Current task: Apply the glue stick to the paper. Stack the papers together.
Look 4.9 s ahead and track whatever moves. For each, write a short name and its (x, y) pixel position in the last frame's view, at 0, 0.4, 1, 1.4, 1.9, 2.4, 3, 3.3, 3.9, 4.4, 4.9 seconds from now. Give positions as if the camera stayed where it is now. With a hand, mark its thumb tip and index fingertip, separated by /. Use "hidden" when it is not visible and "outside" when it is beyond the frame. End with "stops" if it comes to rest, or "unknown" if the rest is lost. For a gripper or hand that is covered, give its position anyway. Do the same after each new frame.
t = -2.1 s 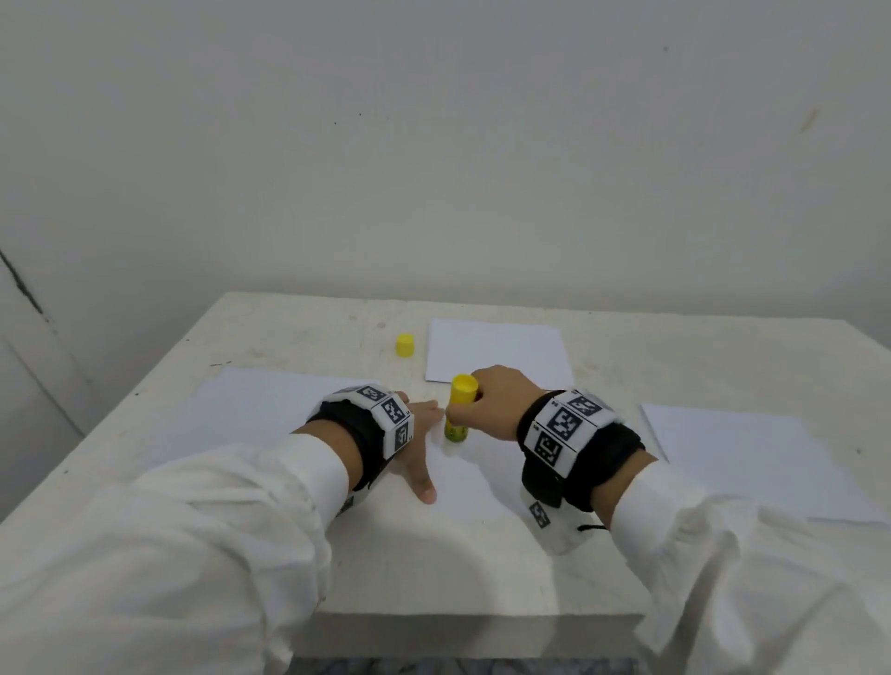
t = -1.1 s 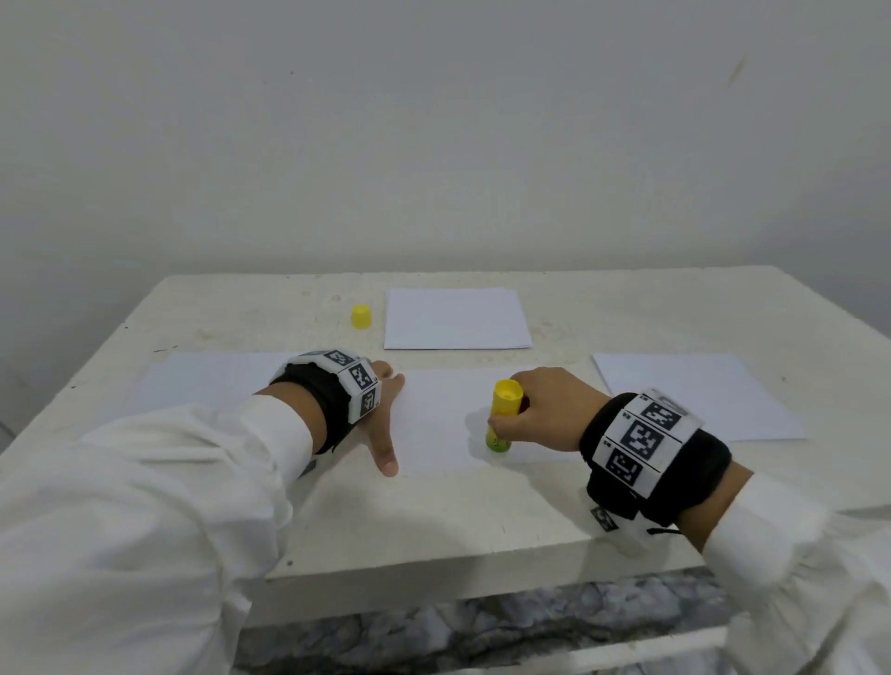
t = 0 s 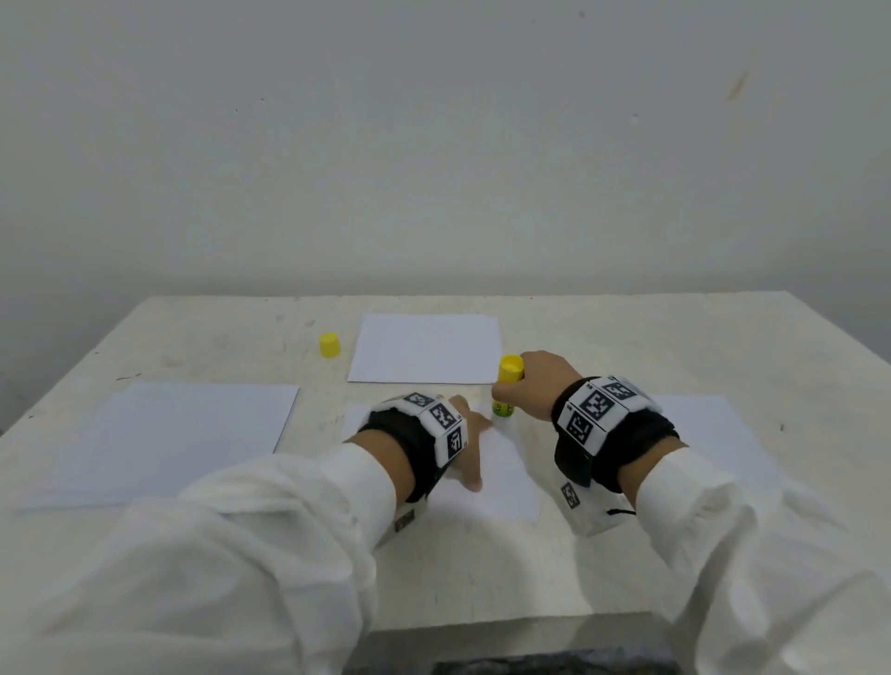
yellow glue stick: (507, 387) (527, 452) (549, 347) (538, 361) stops
white paper sheet: (170, 440) (170, 440) (170, 440) (170, 440) (170, 440) (202, 437) (186, 437) (162, 427) (141, 426) (159, 420) (158, 409)
left hand: (477, 488)/(484, 421) (476, 485)/(482, 414) (482, 491)/(477, 417) (483, 476)/(472, 420) (313, 449)/(308, 391) (138, 471)/(137, 412) (141, 476)/(133, 420) (135, 475)/(73, 372) (96, 428)/(93, 384) (87, 389)/(83, 393) (96, 441)/(83, 440)
right hand: (495, 389)/(519, 389) (517, 460)/(538, 457) (541, 361)/(539, 352) (536, 377)/(542, 370) (399, 416)/(426, 426) (225, 455)/(288, 388) (198, 450)/(257, 421) (199, 467)/(192, 450) (164, 483)/(165, 470) (151, 450)/(187, 441) (181, 437)/(216, 429)

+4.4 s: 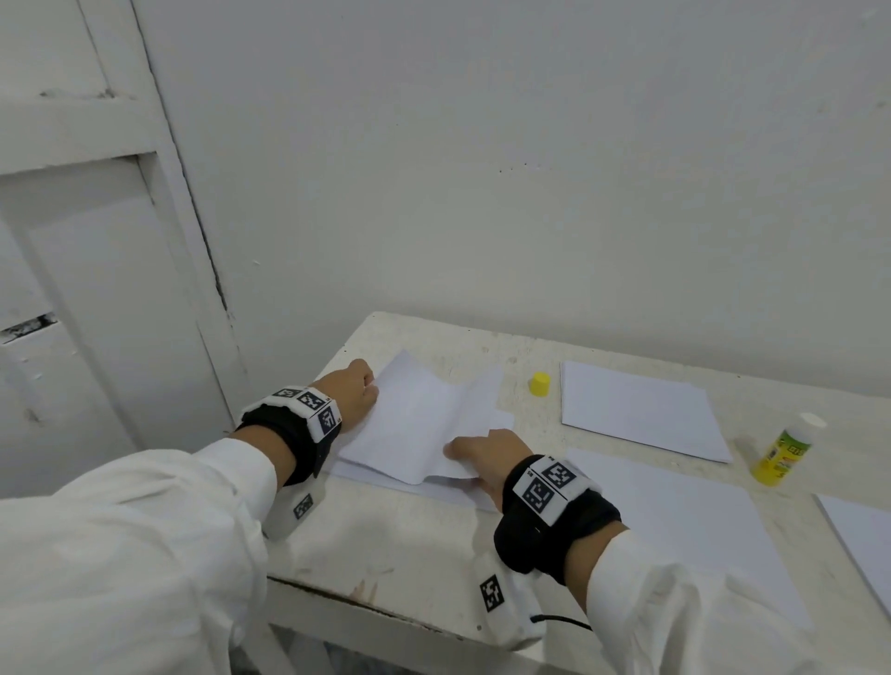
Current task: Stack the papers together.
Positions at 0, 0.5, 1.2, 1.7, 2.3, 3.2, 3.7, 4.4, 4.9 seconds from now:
white paper sheet: (422, 422) (419, 411) (652, 491) (660, 514) (661, 516) (656, 516) (657, 517) (637, 521) (637, 521)
left hand: (369, 383)/(363, 384) (370, 427)/(354, 424) (572, 509)/(583, 492) (580, 534)/(589, 521) (583, 540)/(590, 525) (581, 541)/(591, 525) (581, 542)/(588, 524) (575, 544)/(571, 450) (576, 550)/(566, 450)
right hand: (433, 448)/(445, 446) (447, 442)/(461, 441) (758, 575)/(775, 570) (766, 592)/(787, 595) (775, 599)/(785, 593) (773, 588)/(778, 572) (766, 588)/(776, 575) (640, 570)/(642, 525) (722, 590)/(705, 476)

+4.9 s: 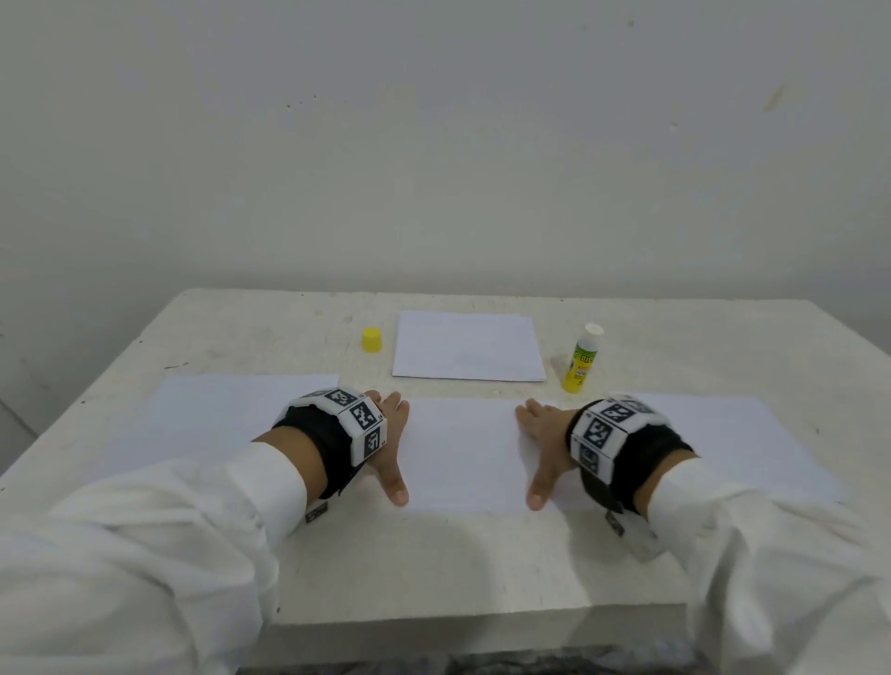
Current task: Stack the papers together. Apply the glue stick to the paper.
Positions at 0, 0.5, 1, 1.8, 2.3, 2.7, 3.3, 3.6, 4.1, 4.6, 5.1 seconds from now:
white paper sheet: (466, 452) (466, 452) (466, 452) (466, 452) (478, 452) (471, 394) (458, 357) (461, 347) stops
white paper sheet: (721, 445) (721, 445) (721, 445) (721, 445) (721, 445) (721, 445) (721, 445) (721, 445) (721, 445) (701, 448) (703, 439)
left hand: (404, 497)/(399, 401) (542, 515)/(532, 411) (413, 503)/(413, 390) (401, 506)/(408, 401) (409, 454)/(418, 384) (387, 399)/(408, 376) (393, 368)/(386, 372) (417, 363)/(410, 353) (591, 431)/(560, 422) (679, 463)/(627, 397) (697, 455)/(672, 371)
right hand: (528, 497)/(521, 398) (542, 503)/(527, 421) (554, 497)/(542, 399) (559, 498)/(537, 396) (566, 506)/(544, 410) (534, 421)/(536, 408) (507, 362)/(516, 351) (498, 360)/(507, 354) (657, 454)/(682, 455) (691, 481)/(725, 469) (690, 477)/(717, 455)

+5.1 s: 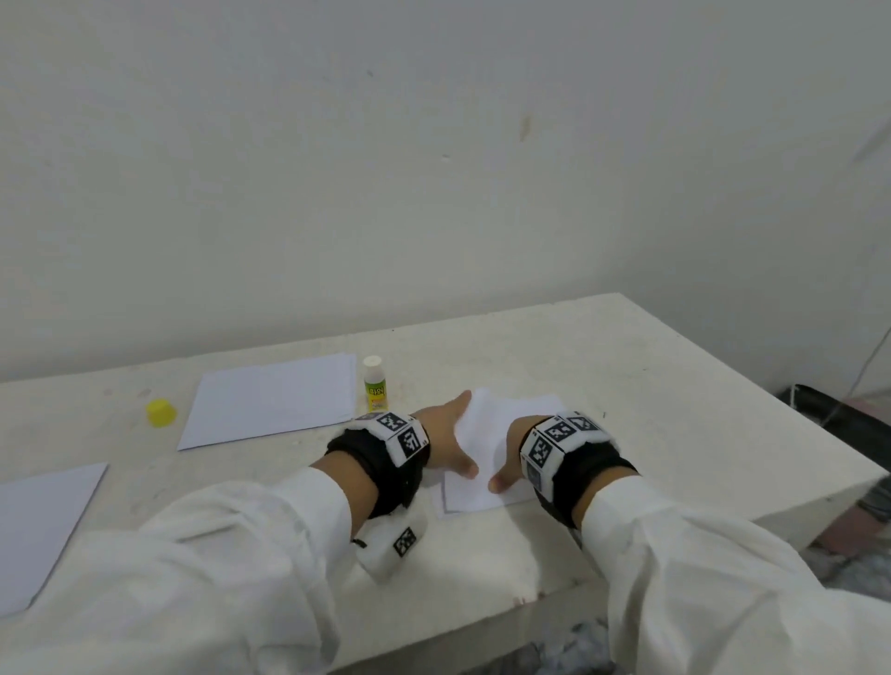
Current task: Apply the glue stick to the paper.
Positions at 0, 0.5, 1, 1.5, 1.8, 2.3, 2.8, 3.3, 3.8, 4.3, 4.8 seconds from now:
yellow glue stick: (376, 388) (376, 388) (376, 388) (376, 388) (376, 388) (377, 390) (286, 387) (173, 439) (306, 419) (193, 455) (112, 524)
white paper sheet: (505, 445) (498, 446) (518, 444) (487, 445) (388, 483) (306, 500) stops
left hand: (476, 467)/(459, 387) (453, 468)/(469, 457) (449, 475)/(456, 463) (401, 492)/(407, 453) (292, 520)/(309, 481) (184, 552)/(206, 499) (188, 554)/(209, 492) (175, 573)/(203, 495) (180, 574)/(196, 495) (175, 578)/(191, 469) (165, 597)/(203, 480)
right hand: (486, 488)/(518, 458) (496, 486)/(518, 472) (484, 523)/(481, 504) (532, 502)/(539, 492) (491, 443)/(494, 459) (369, 409)/(394, 406) (283, 396)/(301, 374) (177, 435)/(194, 435) (313, 415)/(325, 416) (197, 452)/(216, 456) (129, 518)/(148, 519)

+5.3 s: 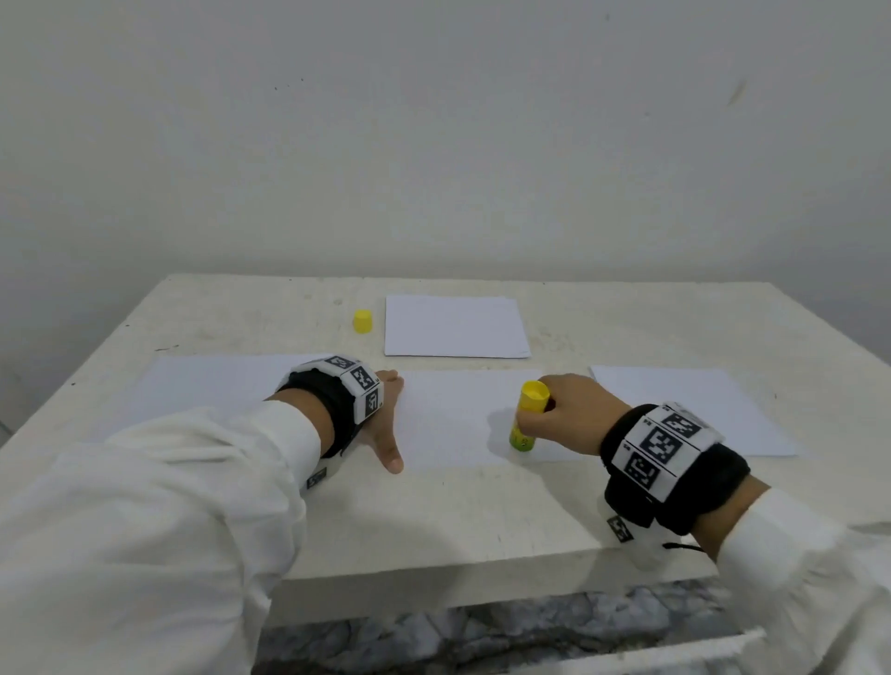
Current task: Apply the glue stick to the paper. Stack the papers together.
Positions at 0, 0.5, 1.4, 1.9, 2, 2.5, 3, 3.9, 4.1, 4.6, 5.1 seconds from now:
yellow glue stick: (528, 416) (560, 356) (556, 361) (593, 328) (601, 313) (568, 334) stops
white paper sheet: (209, 394) (209, 394) (209, 394) (209, 394) (209, 394) (209, 394) (209, 394) (209, 394) (239, 405) (231, 398) (200, 406)
left hand: (397, 465)/(390, 385) (399, 474)/(414, 383) (514, 432)/(508, 379) (513, 436)/(506, 380) (514, 435)/(505, 375) (519, 440)/(506, 411) (432, 384)/(441, 378) (207, 433)/(188, 395) (215, 439)/(186, 407) (213, 435)/(187, 401) (173, 416)/(131, 346)
right hand: (517, 416)/(547, 418) (548, 356)/(573, 361) (535, 363)/(566, 361) (597, 350)/(591, 335) (594, 331)/(597, 334) (570, 344)/(572, 336) (562, 364)/(574, 370) (273, 423)/(326, 369) (274, 420)/(323, 371) (273, 409)/(307, 371) (277, 425)/(279, 414)

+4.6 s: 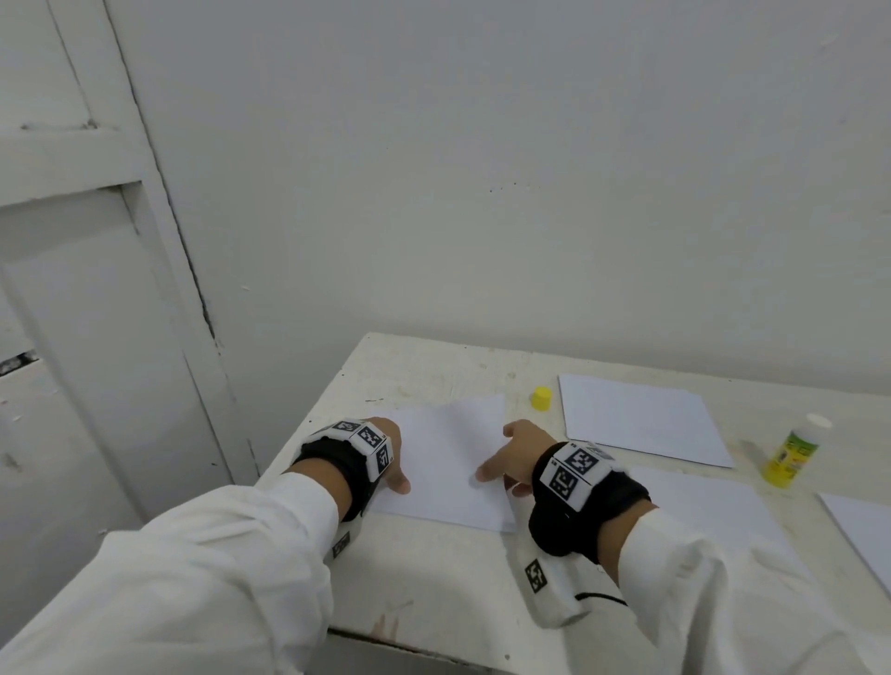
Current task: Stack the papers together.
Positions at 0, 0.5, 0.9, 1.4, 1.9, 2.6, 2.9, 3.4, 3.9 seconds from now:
white paper sheet: (441, 461) (422, 465) (420, 453) (426, 445) (430, 445) (636, 461) (718, 520) (718, 531) (718, 532)
left hand: (411, 490)/(385, 451) (381, 464)/(351, 394) (369, 418)/(357, 409) (372, 429)/(347, 433) (367, 465)/(348, 472) (530, 471)/(531, 446) (610, 532)/(611, 518) (604, 548)/(610, 537) (609, 546)/(613, 536)
right hand: (478, 479)/(500, 443) (483, 496)/(495, 488) (481, 494)/(488, 488) (491, 469)/(481, 475) (494, 470)/(488, 475) (672, 509)/(680, 479) (771, 567)/(779, 549) (765, 560)/(784, 553) (770, 575)/(782, 563)

